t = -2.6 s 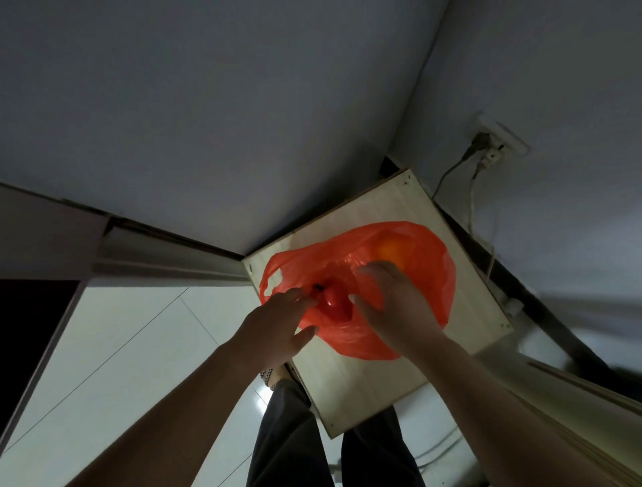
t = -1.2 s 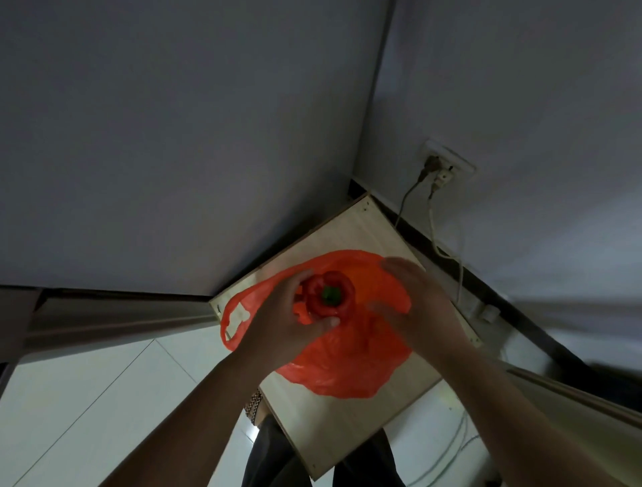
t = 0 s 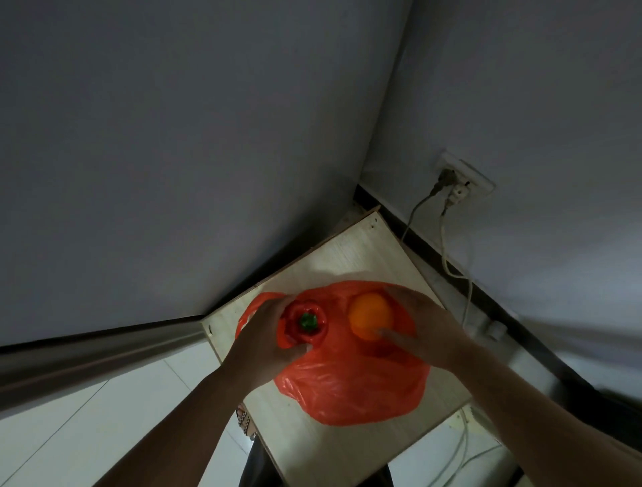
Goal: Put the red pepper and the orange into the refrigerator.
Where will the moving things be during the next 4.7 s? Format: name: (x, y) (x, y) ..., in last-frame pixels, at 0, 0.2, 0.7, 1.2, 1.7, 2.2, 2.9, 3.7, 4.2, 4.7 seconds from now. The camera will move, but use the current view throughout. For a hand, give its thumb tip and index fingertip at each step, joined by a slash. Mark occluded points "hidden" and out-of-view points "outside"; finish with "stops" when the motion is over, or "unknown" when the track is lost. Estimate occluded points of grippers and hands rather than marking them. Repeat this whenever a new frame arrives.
red bell pepper: (306, 322) (306, 321) (308, 320) (310, 454) hidden hidden hidden hidden hidden hidden
orange: (370, 315) (371, 315) (372, 318) outside outside hidden hidden hidden hidden hidden
left hand: (316, 348)/(299, 296) (316, 345)/(299, 292) (317, 352)/(301, 291) outside/(294, 387) unknown
right hand: (375, 330)/(384, 283) (358, 325)/(363, 276) (354, 338)/(377, 282) outside/(538, 439) outside unknown

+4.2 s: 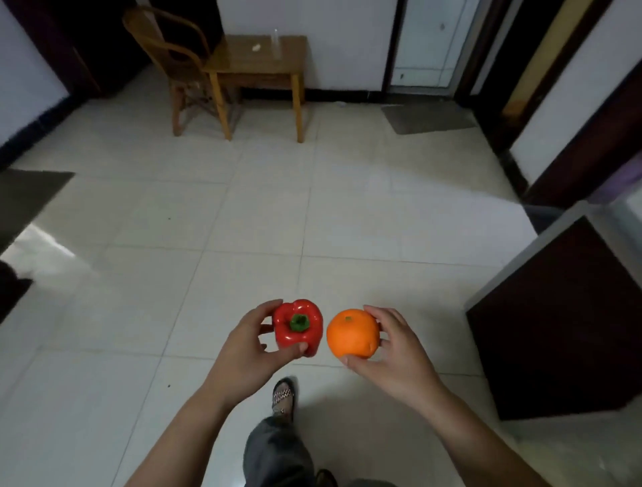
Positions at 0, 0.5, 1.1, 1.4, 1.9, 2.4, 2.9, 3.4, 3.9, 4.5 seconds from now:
red bell pepper: (298, 327) (445, 178) outside outside outside outside outside outside stops
orange: (353, 335) (486, 189) outside outside outside outside outside outside outside outside
left hand: (307, 347)/(287, 297) (448, 179)/(451, 152) outside outside outside outside outside outside outside outside
right hand: (340, 360)/(359, 306) (463, 204)/(510, 180) outside outside outside outside outside outside outside outside

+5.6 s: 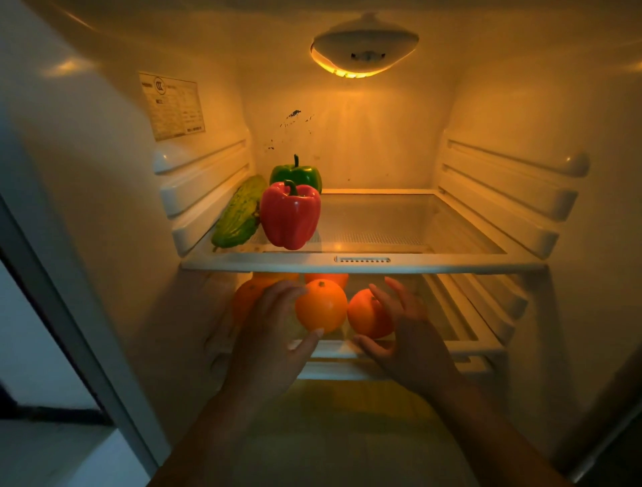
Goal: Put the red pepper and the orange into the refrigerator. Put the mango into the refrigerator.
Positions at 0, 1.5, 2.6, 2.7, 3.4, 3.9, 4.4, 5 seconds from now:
left hand: (322, 330)/(308, 288) (328, 344)/(320, 302) outside unknown
right hand: (352, 339)/(369, 281) (364, 349)/(366, 304) unknown

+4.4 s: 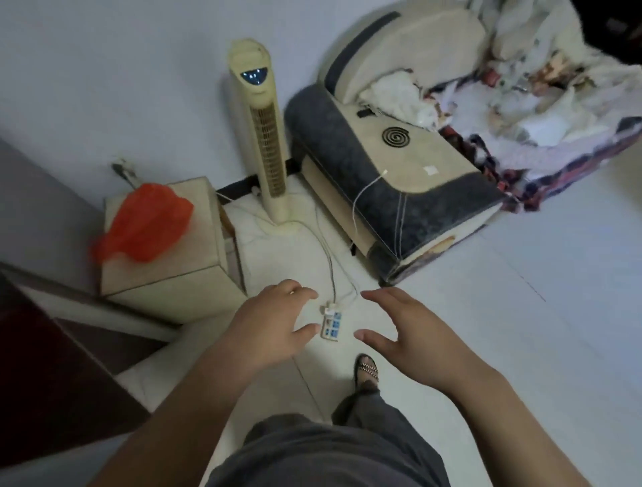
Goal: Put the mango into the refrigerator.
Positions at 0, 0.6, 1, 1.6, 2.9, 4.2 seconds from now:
red plastic bag: (147, 223) (147, 223) (147, 223) (147, 223) (144, 220) (134, 212)
left hand: (323, 320)/(321, 286) (213, 192)/(199, 181) (119, 156)/(109, 147) (112, 185)/(109, 193) (139, 201)/(145, 209) (155, 204)/(154, 206)
right hand: (353, 329)/(357, 286) (234, 190)/(219, 168) (154, 140)/(143, 119) (115, 169)/(126, 176) (142, 189)/(135, 190) (127, 176)/(122, 180)

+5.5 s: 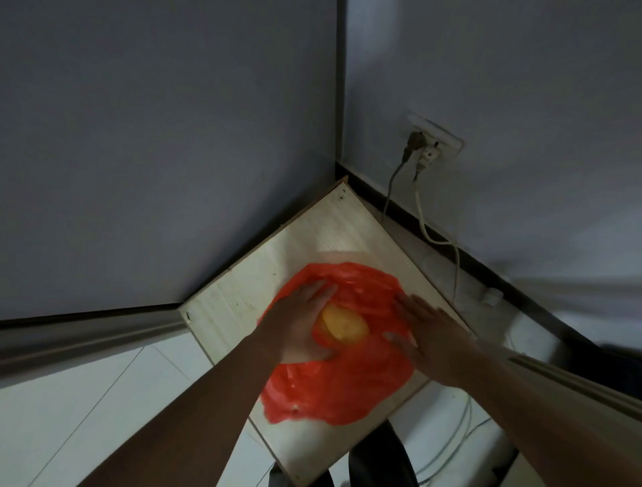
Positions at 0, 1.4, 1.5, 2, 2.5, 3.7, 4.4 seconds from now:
yellow mango: (344, 323) (344, 323) (344, 323) (344, 320) (339, 358) hidden hidden
red plastic bag: (339, 346) (352, 356) (357, 352) stops
left hand: (338, 354)/(339, 279) (334, 373)/(336, 303) (336, 367)/(338, 292) (324, 373)/(317, 300) (311, 393)/(305, 319) unknown
right hand: (389, 334)/(384, 292) (365, 332)/(351, 293) (362, 314)/(358, 279) (340, 355)/(343, 306) (331, 395)/(351, 320) unknown

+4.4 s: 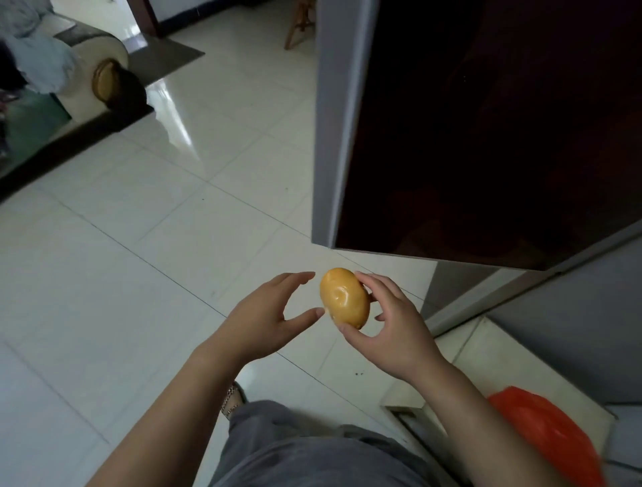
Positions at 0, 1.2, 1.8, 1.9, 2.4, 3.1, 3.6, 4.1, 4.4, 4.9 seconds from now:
yellow mango: (344, 298) (215, 71) (377, 28) (403, 19) (568, 14) outside outside outside outside outside
left hand: (325, 307)/(317, 266) (195, 76)/(202, 67) (364, 18)/(381, 26) (392, 13)/(410, 17) (550, 24)/(586, 15) outside outside outside outside outside
right hand: (338, 324)/(353, 269) (211, 88)/(228, 65) (364, 43)/(393, 29) (389, 31)/(418, 22) (543, 32)/(596, 16) outside outside outside outside outside

